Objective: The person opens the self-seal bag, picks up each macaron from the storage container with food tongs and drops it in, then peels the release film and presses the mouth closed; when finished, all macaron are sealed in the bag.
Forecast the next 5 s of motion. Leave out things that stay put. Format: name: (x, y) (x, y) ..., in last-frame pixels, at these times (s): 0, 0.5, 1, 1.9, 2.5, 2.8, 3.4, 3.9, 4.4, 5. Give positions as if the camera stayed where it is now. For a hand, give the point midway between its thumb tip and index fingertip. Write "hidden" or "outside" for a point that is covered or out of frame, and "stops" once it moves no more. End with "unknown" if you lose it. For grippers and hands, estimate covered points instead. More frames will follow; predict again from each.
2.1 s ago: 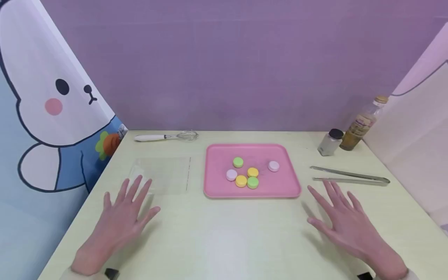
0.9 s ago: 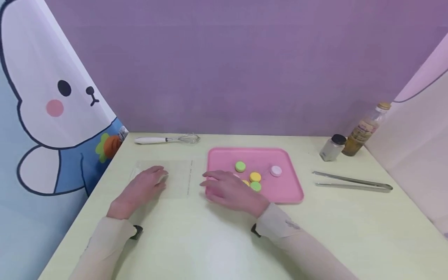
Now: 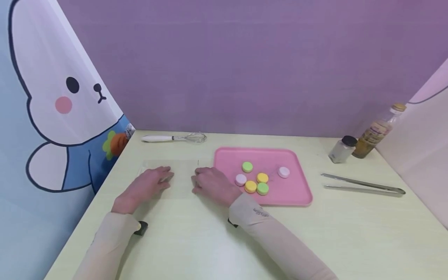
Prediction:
left hand: (170, 180) (169, 182) (168, 179) (164, 174) stops
right hand: (192, 191) (193, 191) (193, 191) (194, 191) (194, 190) (195, 190) (201, 179) (219, 181) (258, 195) (307, 211)

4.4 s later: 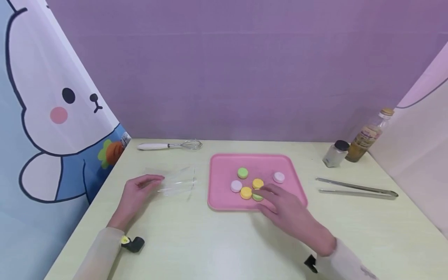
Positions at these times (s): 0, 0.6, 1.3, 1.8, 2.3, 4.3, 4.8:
right hand: (253, 200) (302, 215) (354, 217) (380, 218) (393, 216) (372, 191) (363, 192)

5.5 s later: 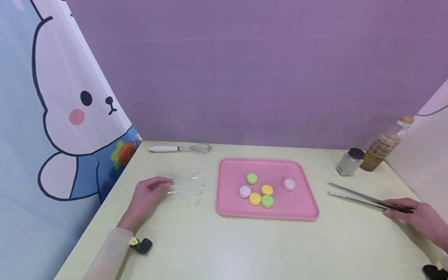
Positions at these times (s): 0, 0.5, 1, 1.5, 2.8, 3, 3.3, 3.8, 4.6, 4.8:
metal food tongs: (372, 200) (372, 199) (358, 198) (345, 203) (326, 201) (326, 201) (324, 202) (325, 203) (309, 206) (299, 204)
lavender macaron: (289, 184) (289, 184) (289, 184) (289, 184) (289, 184) (289, 184) (290, 184) (289, 184) (270, 187) (259, 188)
right hand: (384, 208) (385, 209) (374, 209) (360, 213) (341, 213) (339, 213) (337, 213) (336, 214) (322, 217) (312, 217)

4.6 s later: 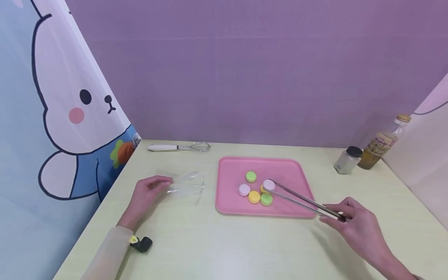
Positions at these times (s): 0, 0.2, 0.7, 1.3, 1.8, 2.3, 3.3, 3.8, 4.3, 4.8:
metal food tongs: (308, 203) (298, 202) (260, 200) (235, 195) (223, 194) (205, 194) (196, 195) (196, 198) (199, 198) (224, 200)
lavender macaron: (269, 185) (258, 186) (223, 189) (203, 186) (192, 188) (174, 191) (165, 195) stops
right hand: (321, 214) (311, 215) (274, 210) (250, 204) (237, 201) (219, 201) (207, 200) (207, 201) (212, 203) (236, 207)

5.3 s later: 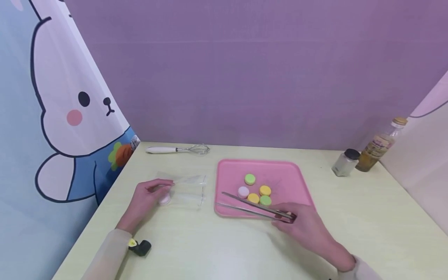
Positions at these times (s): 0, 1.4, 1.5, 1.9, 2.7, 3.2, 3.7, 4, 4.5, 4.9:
metal food tongs: (257, 208) (304, 218) (303, 218) (303, 218) (302, 216) (270, 212) (236, 200) (223, 195) (205, 190) (198, 190)
green macaron: (265, 201) (265, 201) (265, 201) (266, 201) (263, 199) (231, 199) (201, 192) (191, 188) (177, 185) (173, 186)
right hand: (270, 218) (314, 228) (313, 228) (313, 227) (313, 227) (280, 222) (247, 208) (232, 201) (214, 196) (206, 194)

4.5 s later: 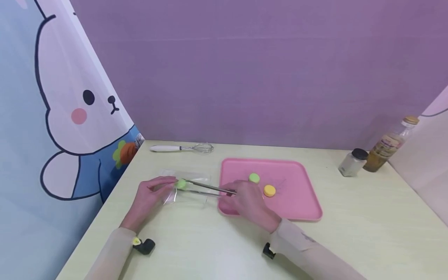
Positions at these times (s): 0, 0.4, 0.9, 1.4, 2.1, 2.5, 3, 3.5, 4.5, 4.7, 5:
metal food tongs: (209, 189) (201, 189) (198, 189) (204, 191) (231, 199) (253, 207) (287, 214) (298, 219) (294, 220) (294, 220) (288, 217)
right hand: (218, 195) (209, 194) (205, 193) (214, 196) (241, 207) (264, 216) (296, 226) (307, 231) (302, 229) (302, 229) (296, 229)

